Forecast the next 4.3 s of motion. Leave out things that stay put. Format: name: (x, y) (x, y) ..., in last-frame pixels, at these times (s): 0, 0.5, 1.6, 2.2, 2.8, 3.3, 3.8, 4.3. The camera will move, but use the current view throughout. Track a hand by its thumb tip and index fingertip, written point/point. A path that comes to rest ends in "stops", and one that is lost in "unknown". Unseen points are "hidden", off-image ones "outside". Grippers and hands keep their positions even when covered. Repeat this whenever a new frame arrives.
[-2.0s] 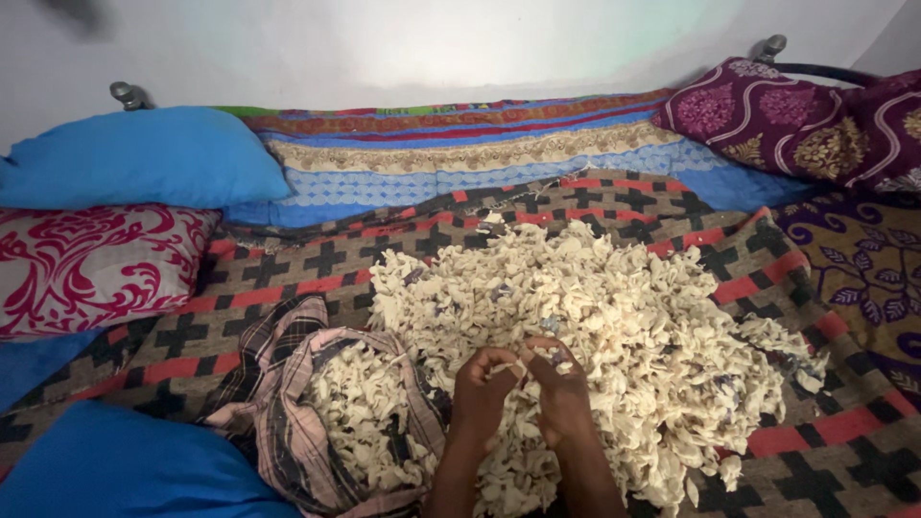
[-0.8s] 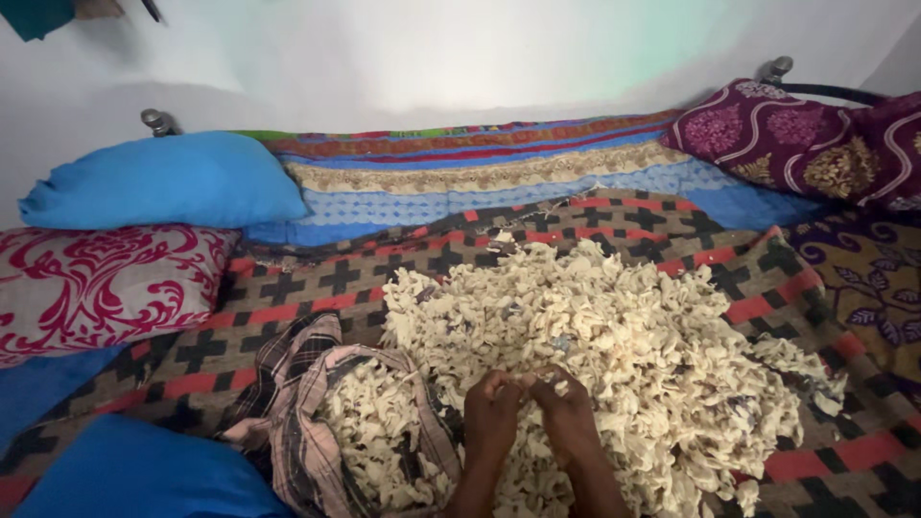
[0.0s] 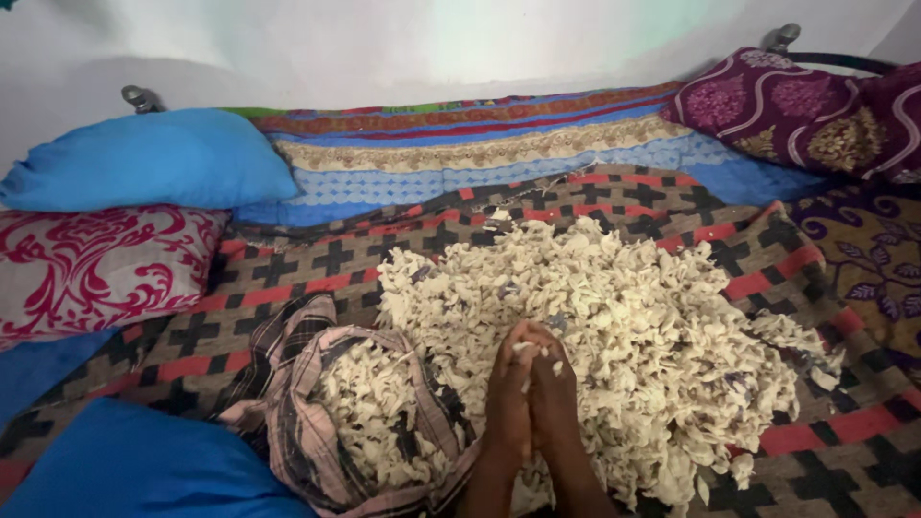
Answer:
handful of cream cotton stuffing: (530, 351) (497, 357) (399, 370) (405, 375) hidden hidden hidden hidden
handful of cream cotton stuffing: hidden hidden hidden hidden (566, 396) (565, 360) (556, 351) (544, 355)
left hand: (528, 352)/(530, 331) (506, 350)/(497, 332) (424, 369)/(422, 363) (425, 361)/(416, 361) (553, 443)/(551, 385) (540, 398)/(539, 348) (526, 366)/(522, 337) (524, 373)/(524, 335)
right hand: (537, 349)/(524, 338) (541, 359)/(520, 310) (467, 383)/(468, 381) (494, 377)/(506, 351) (555, 413)/(584, 352) (564, 370)/(588, 337) (578, 360)/(596, 330) (554, 357)/(564, 331)

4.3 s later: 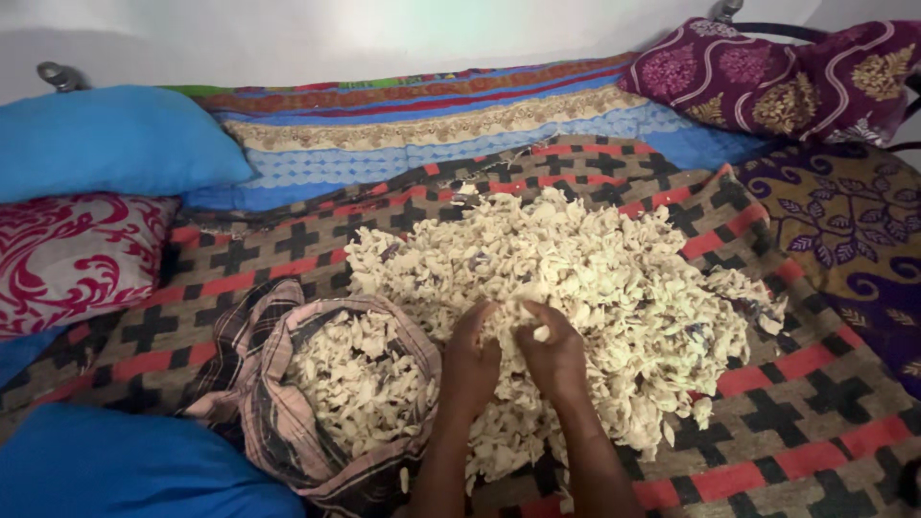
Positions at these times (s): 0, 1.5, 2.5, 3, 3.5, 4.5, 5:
handful of cream cotton stuffing: (509, 322) (494, 328) (513, 330) (517, 341) (522, 343) (534, 344) (540, 341)
left hand: (491, 342)/(489, 305) (488, 327)/(484, 305) (489, 325)/(487, 309) (502, 327)/(510, 317) (493, 325)/(500, 325) (512, 332)/(511, 333) (503, 329)/(511, 320)
right hand: (519, 324)/(527, 298) (497, 319)/(491, 314) (552, 302)/(541, 291) (534, 315)/(523, 313) (542, 318)/(534, 315) (555, 315)/(546, 313) (575, 311)/(564, 306)

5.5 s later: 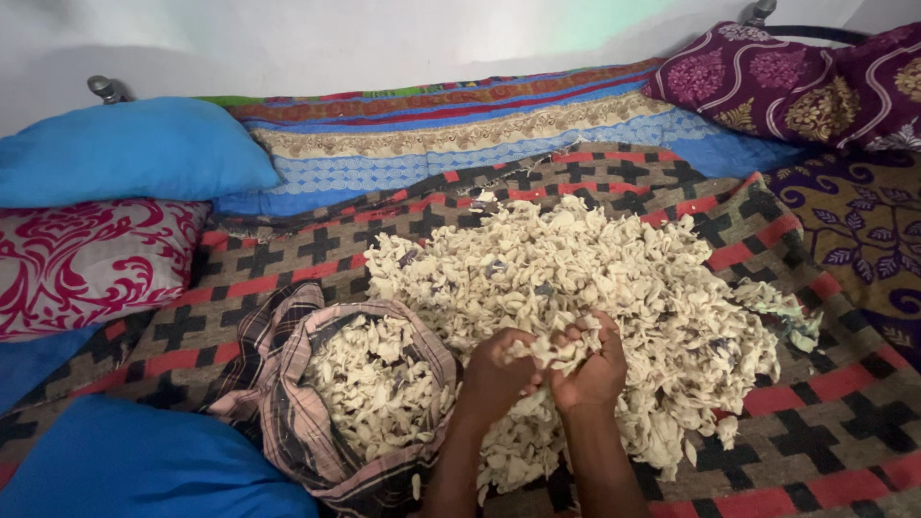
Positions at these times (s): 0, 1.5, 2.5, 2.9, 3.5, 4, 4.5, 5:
handful of cream cotton stuffing: (557, 350) (512, 337) (503, 344) (514, 348) (518, 347) (512, 344) (518, 361) (496, 336)
left hand: (537, 360)/(537, 346) (519, 350)/(514, 333) (510, 341)/(502, 319) (499, 338)/(500, 325) (508, 345)/(507, 334) (513, 341)/(516, 336) (530, 365)/(532, 347) (495, 334)/(487, 321)
right hand: (607, 323)/(595, 313) (527, 325)/(520, 319) (504, 353)/(502, 336) (570, 320)/(558, 318) (578, 316)/(557, 311) (555, 324)/(515, 306) (559, 320)/(527, 298) (521, 330)/(511, 323)

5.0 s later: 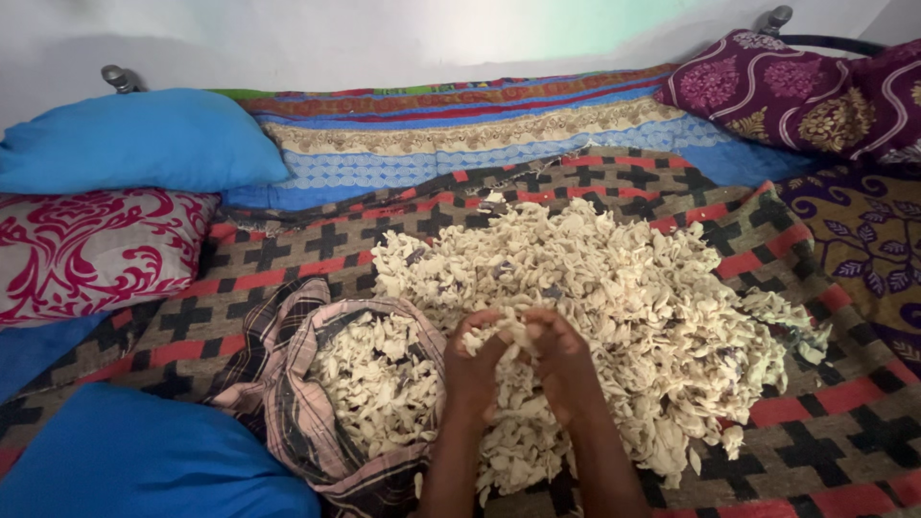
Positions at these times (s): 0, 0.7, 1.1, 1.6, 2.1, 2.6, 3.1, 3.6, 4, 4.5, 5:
handful of cream cotton stuffing: (507, 334) (502, 339) (500, 338) (499, 337) (500, 326) (505, 333) (505, 332) (487, 336) (378, 348) hidden hidden
left hand: (506, 332)/(498, 318) (514, 336)/(513, 333) (507, 331)/(505, 330) (497, 328)/(482, 322) (493, 324)/(480, 314) (487, 317)/(486, 310) (506, 321)/(507, 309) (491, 331)/(492, 318) (395, 349)/(381, 330) (497, 352)/(495, 340) (540, 380)/(541, 376)
right hand: (532, 328)/(522, 321) (528, 338)/(522, 325) (532, 336)/(528, 327) (527, 341)/(527, 335) (531, 349)/(522, 319) (518, 365)/(500, 310) (515, 349)/(514, 301) (498, 355)/(497, 323) (551, 327)/(551, 312) (553, 370)/(550, 368) (555, 369)/(552, 377)

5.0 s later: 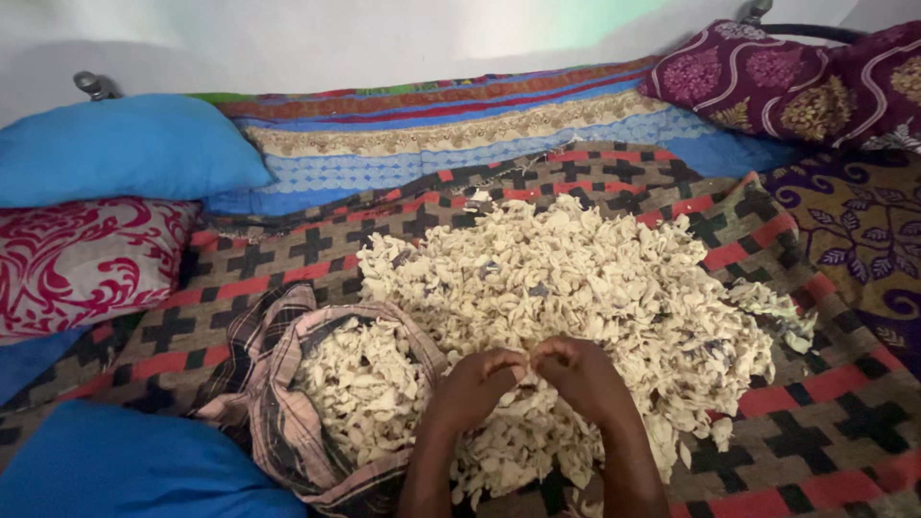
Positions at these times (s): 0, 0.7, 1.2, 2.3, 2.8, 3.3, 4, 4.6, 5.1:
small clump of cream cotton stuffing: (527, 374) (528, 343) (510, 337) (505, 330) (534, 326) (511, 330) (504, 333) (508, 334) (534, 325)
left hand: (524, 374)/(526, 369) (528, 348)/(528, 342) (500, 325)/(502, 313) (497, 334)/(495, 314) (479, 329)/(479, 320) (493, 329)/(495, 322) (488, 330)/(488, 323) (485, 327)/(484, 319) (458, 342)/(450, 327)
right hand: (540, 363)/(537, 370) (536, 333)/(529, 331) (525, 339)/(517, 322) (525, 323)/(520, 321) (555, 314)/(555, 308) (505, 333)/(508, 330) (501, 335)/(501, 346) (522, 322)/(514, 325) (529, 322)/(528, 315)

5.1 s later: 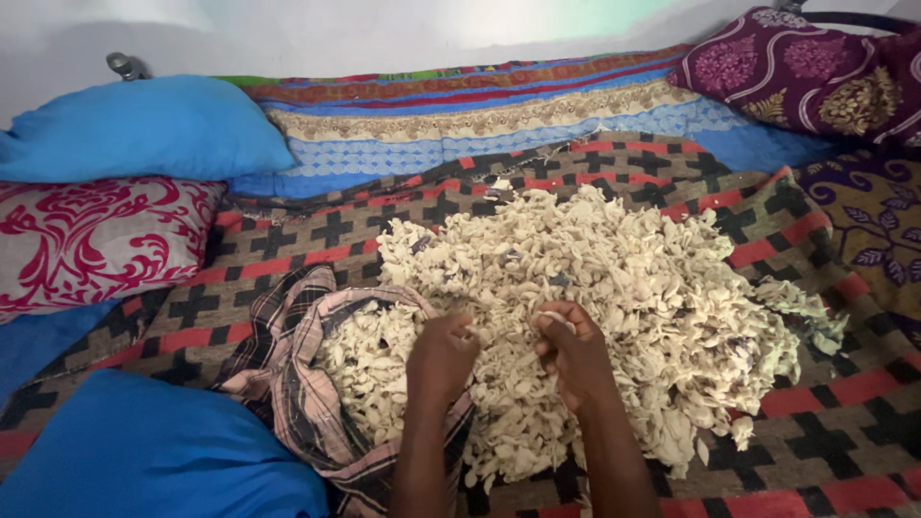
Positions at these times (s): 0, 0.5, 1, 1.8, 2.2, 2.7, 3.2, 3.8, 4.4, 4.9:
small clump of cream cotton stuffing: (551, 321) (520, 332) (536, 339) (556, 340) (530, 328) (530, 334) (522, 328) (514, 335) (525, 341) (536, 334)
left hand: (473, 337)/(466, 321) (510, 333)/(510, 319) (531, 363)/(540, 324) (517, 344)/(515, 328) (525, 329)/(519, 321) (515, 324)/(521, 322) (508, 323)/(513, 327) (499, 318)/(506, 320) (513, 324)/(523, 312) (535, 351)/(516, 294)
right hand: (547, 317)/(545, 311) (528, 326)/(527, 328) (520, 336)/(522, 316) (577, 304)/(555, 323) (528, 328)/(525, 326) (542, 318)/(539, 326) (523, 333)/(528, 331) (513, 333)/(511, 325) (530, 325)/(525, 322) (536, 336)/(531, 323)

